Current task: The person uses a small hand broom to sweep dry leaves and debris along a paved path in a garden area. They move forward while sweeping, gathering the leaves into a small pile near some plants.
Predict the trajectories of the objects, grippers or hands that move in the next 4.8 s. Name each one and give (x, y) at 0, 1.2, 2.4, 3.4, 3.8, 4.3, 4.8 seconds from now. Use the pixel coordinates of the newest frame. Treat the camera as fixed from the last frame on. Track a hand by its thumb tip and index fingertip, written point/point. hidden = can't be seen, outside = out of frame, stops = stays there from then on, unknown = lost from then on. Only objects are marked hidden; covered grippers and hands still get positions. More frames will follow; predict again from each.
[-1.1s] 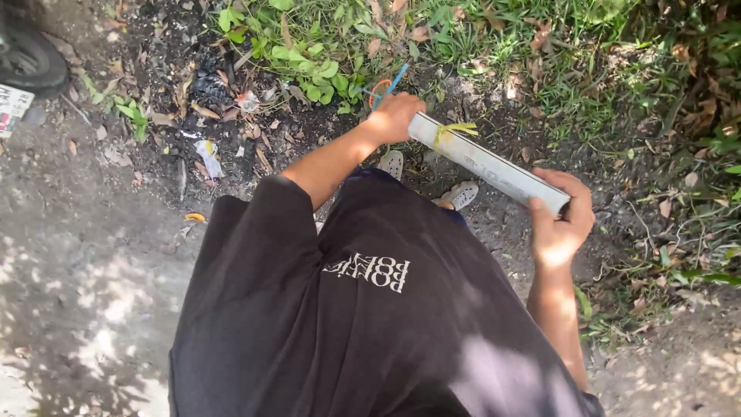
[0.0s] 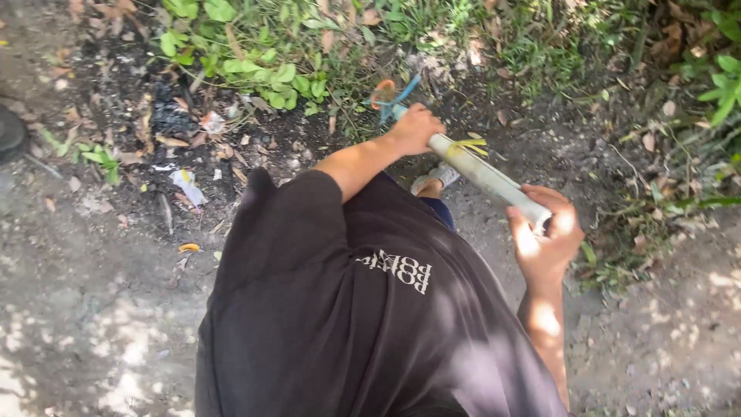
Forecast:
broom with white pipe handle: (454, 153) (404, 113) (389, 138) (474, 211) (558, 270) (621, 337) (642, 349)
left hand: (432, 147)/(439, 139) (381, 109)/(391, 90) (370, 134)/(378, 113) (443, 195)/(454, 177) (509, 235)/(525, 222) (563, 287)/(586, 291) (580, 298)/(600, 303)
right hand: (512, 207)/(531, 198) (454, 160)/(473, 145) (443, 188)/(450, 166) (570, 290)/(577, 278) (672, 385)/(682, 376) outside outside

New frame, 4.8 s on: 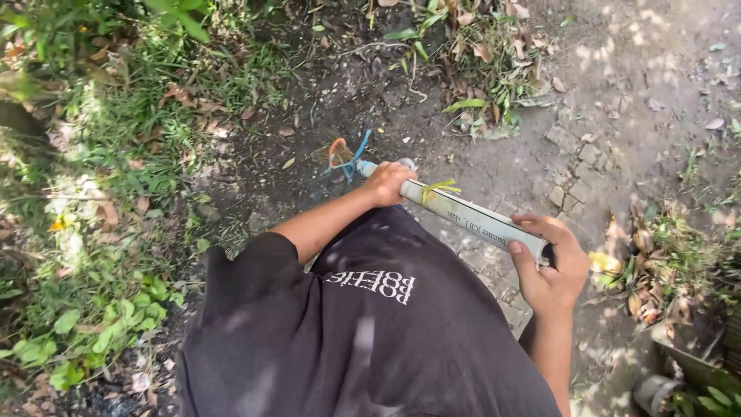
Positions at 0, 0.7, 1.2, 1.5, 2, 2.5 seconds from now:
broom with white pipe handle: (428, 196) (536, 128) (594, 151) (582, 166) (660, 35) outside
left hand: (402, 196)/(416, 180) (485, 150)/(491, 135) (536, 171)/(533, 157) (536, 183)/(526, 177) (600, 67)/(593, 56) outside
right hand: (514, 238)/(525, 229) (680, 114)/(687, 99) (737, 117)/(735, 93) (695, 133)/(686, 109) outside outside

